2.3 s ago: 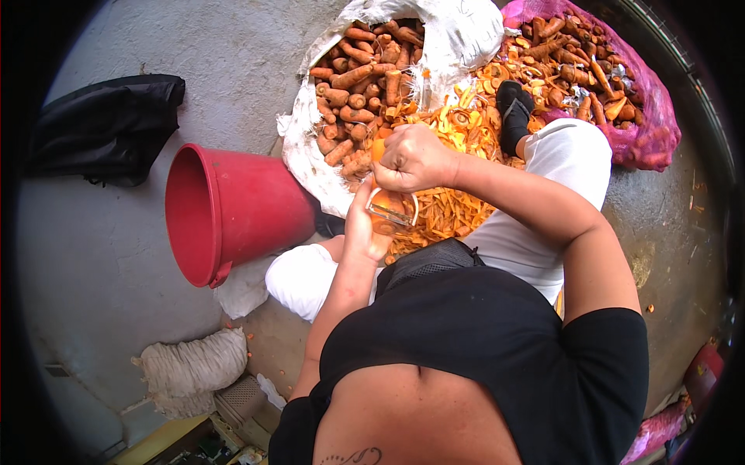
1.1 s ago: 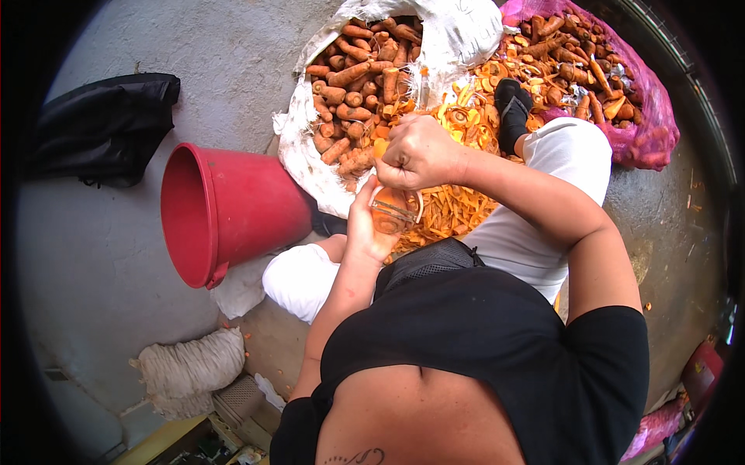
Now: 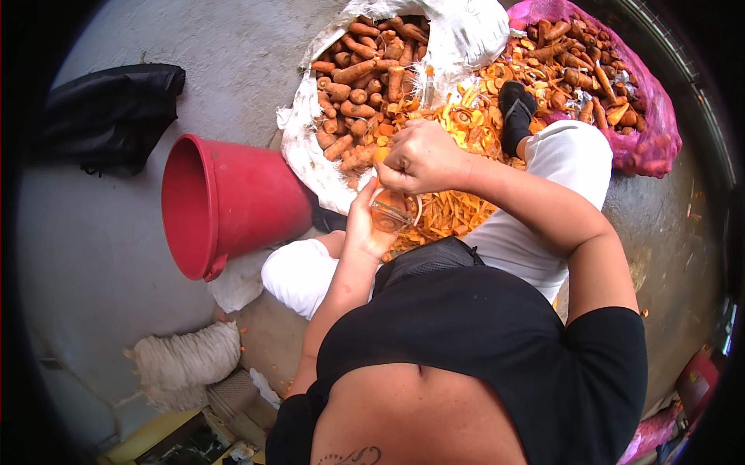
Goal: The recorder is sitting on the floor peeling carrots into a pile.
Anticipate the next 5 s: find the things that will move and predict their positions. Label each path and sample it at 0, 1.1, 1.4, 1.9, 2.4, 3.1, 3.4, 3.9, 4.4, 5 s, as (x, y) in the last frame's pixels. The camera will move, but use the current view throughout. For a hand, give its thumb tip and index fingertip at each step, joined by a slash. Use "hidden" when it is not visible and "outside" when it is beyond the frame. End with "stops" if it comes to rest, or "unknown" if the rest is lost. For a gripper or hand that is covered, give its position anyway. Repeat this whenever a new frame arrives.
peeled carrot: (388, 203) (395, 201) (397, 202) (391, 187) (389, 200) (394, 188) (386, 191) (394, 197) (380, 190) (389, 196)
metal Y-shaped peeler: (396, 206) (401, 206) (404, 207) (425, 87) (395, 205) (434, 90) (397, 165) (401, 204) (392, 145) (398, 188)
left hand: (370, 175)/(392, 173) (379, 169)/(401, 167) (382, 167)/(406, 168) (372, 172)/(401, 172) (372, 171)/(395, 167) (378, 170)/(413, 167) (369, 169)/(397, 167) (374, 167)/(398, 163) (364, 172)/(393, 170) (371, 175)/(396, 173)
right hand: (384, 159)/(410, 166) (391, 161)/(420, 167) (391, 162)/(418, 169) (415, 64)/(428, 80) (383, 162)/(410, 166) (430, 65)/(447, 77) (386, 121)/(407, 133) (387, 160)/(410, 165) (390, 103)/(405, 120) (386, 130)/(410, 141)

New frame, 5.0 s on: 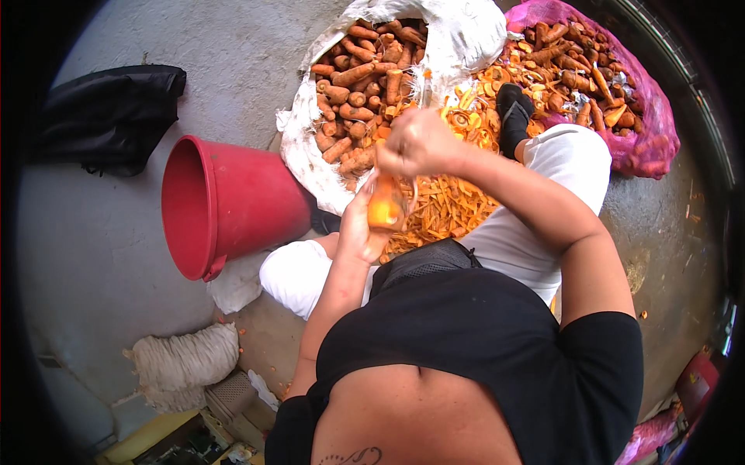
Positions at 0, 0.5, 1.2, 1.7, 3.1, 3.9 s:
metal Y-shaped peeler: (393, 189) (390, 198) (392, 148) (389, 209) (387, 184) (425, 100)
right hand: (382, 132)/(406, 143) (379, 153)/(400, 159) (390, 106)/(406, 123) (376, 161)/(402, 169) (377, 138)/(400, 146) (420, 80)/(438, 91)

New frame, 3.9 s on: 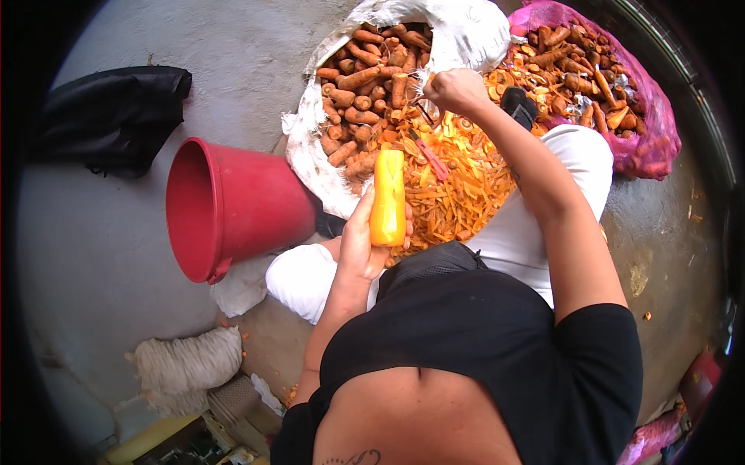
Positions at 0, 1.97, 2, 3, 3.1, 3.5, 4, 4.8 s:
peeled carrot: (389, 198) (375, 204) (374, 204) (379, 200) (379, 199) (383, 215) (390, 211) (382, 205)
metal Y-shaped peeler: (426, 105) (413, 114) (404, 122) (398, 125) (388, 156) (391, 217) (428, 98) (432, 91)
right hand: (421, 85)/(439, 95) (422, 86)/(437, 97) (409, 93)/(425, 105) (396, 91)/(409, 108) (383, 114)/(402, 132) (377, 176)/(405, 180) (423, 69)/(438, 85) (433, 60)/(447, 77)

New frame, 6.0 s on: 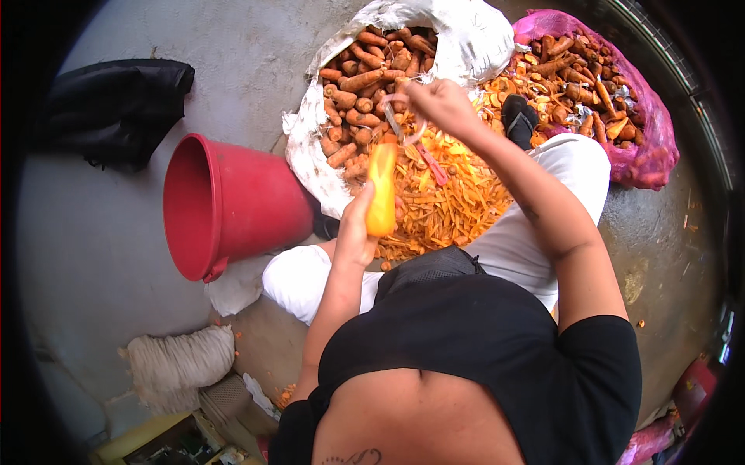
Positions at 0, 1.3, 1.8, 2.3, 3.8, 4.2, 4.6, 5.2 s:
peeled carrot: (382, 191) (373, 166) (395, 158) (416, 175) (367, 155) (365, 155) (364, 155) (365, 161)
metal Y-shaped peeler: (403, 119) (431, 140) (446, 110) (435, 103) (441, 168) (440, 166) (436, 166) (424, 167)
pink-handled knife: (431, 163) (435, 163) (433, 128) (409, 97) (410, 157) (408, 154) (410, 155) (399, 159)
left hand: (376, 182)/(386, 174) (370, 161)/(369, 152) (322, 159)/(387, 131) (429, 193)/(427, 175) (352, 168)/(348, 156) (348, 168)/(345, 156) (345, 167)/(343, 156) (355, 175)/(348, 155)
right hand: (410, 82)/(417, 108) (422, 148)/(423, 146) (430, 118)/(418, 126) (422, 125)/(417, 102) (420, 166)/(418, 164) (421, 165)/(419, 169) (418, 169)/(423, 172) (405, 165)/(417, 185)

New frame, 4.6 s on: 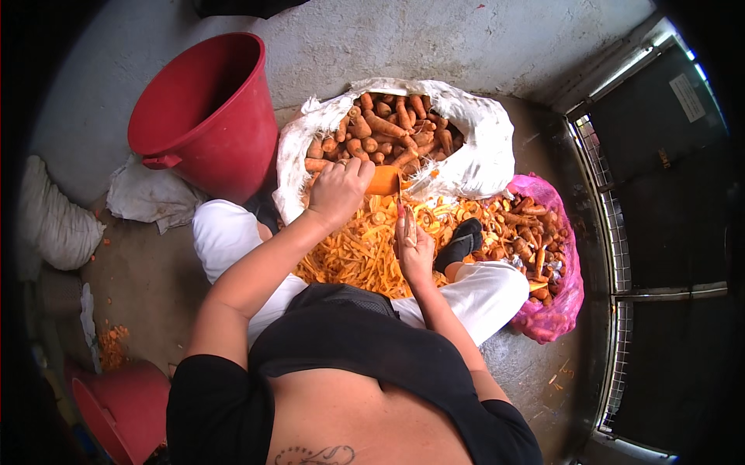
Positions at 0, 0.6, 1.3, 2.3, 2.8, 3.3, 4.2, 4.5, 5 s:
peeled carrot: (374, 180) (366, 185) (364, 185) (355, 194) (353, 197) (360, 212) (366, 200) (361, 198) (354, 194)
metal Y-shaped peeler: (410, 227) (404, 221) (399, 218) (393, 222) (394, 226) (425, 216) (420, 208) (418, 209) (409, 207)
pink-handled knife: (400, 206) (394, 203) (389, 202) (384, 208) (383, 212) (418, 202) (406, 205) (403, 205) (396, 201)
left hand: (353, 177)/(360, 169) (350, 188)/(359, 171) (352, 192)/(355, 173) (345, 201)/(348, 184) (345, 215)/(346, 200) (351, 236)/(363, 227) (341, 197)/(355, 174) (346, 189)/(353, 166) (356, 188)/(350, 166)
right hand: (397, 219)/(395, 224) (393, 210)/(387, 230) (389, 209)/(381, 215) (385, 218)/(388, 221) (386, 220)/(390, 221) (419, 208)/(415, 217) (405, 205)/(394, 216) (400, 206)/(392, 217) (390, 205)/(395, 198)

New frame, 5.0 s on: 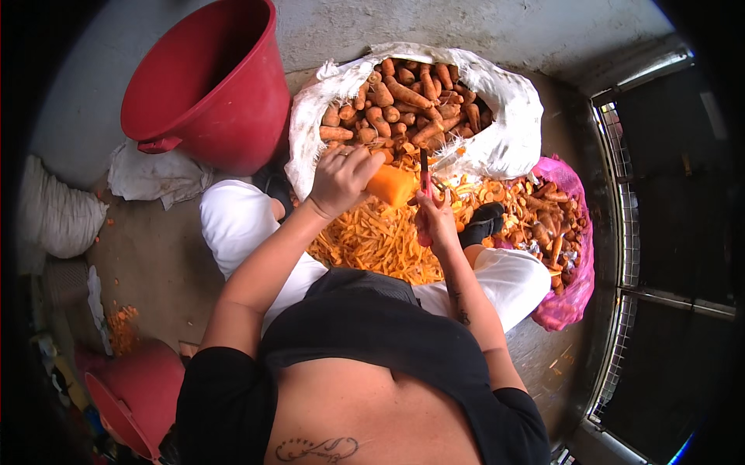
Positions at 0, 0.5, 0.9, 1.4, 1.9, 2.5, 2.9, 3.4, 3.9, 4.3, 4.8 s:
peeled carrot: (384, 181) (228, 36) hidden hidden hidden hidden hidden hidden hidden hidden hidden
metal Y-shaped peeler: (439, 194) (438, 194) (427, 193) (418, 195) (420, 207) (431, 139) (420, 100) (437, 94) (467, 107) (482, 129) (436, 194)
pink-handled knife: (425, 186) (428, 188) (418, 189) (408, 190) (412, 200) (434, 133) (426, 97) (433, 105) (442, 108) (471, 122) (423, 173)
large unpeeled carrot: (407, 95) (407, 95) (407, 95) (407, 95) (407, 95) (407, 95) (402, 91) (410, 99) (411, 125) (394, 169) (370, 142)
left hand: (386, 175)/(381, 150) (236, 44)/(218, 28) (207, 105)/(203, 105) (215, 49)/(218, 40) (351, 165)/(347, 152) (359, 152)/(356, 142) (359, 156)/(359, 143) (353, 145)/(354, 137) (350, 71)/(384, 118) (395, 184)/(407, 169) (365, 158)/(365, 124)
right hand: (420, 191)/(424, 182) (422, 188)/(424, 184) (412, 190)/(412, 196) (399, 193)/(401, 202) (402, 207)/(409, 217) (419, 137)/(427, 145) (421, 96)/(426, 100) (424, 100)/(426, 108) (450, 123)/(441, 108) (458, 134)/(457, 140) (427, 178)/(416, 184)

